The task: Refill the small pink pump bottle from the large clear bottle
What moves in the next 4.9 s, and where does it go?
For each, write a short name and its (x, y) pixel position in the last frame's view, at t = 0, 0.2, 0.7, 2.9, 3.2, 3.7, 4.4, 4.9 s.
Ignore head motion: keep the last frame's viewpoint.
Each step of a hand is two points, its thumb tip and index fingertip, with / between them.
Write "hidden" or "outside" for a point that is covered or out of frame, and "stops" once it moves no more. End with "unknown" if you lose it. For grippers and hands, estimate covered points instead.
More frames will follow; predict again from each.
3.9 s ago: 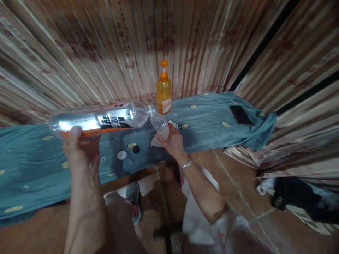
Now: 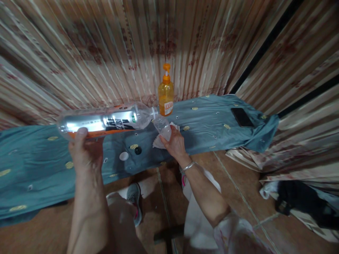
left hand: (92, 128)/(86, 120) (93, 128)/(86, 119) (92, 129)/(85, 121) (87, 130)/(85, 126) (89, 131)/(81, 125) (90, 130)/(82, 120) stops

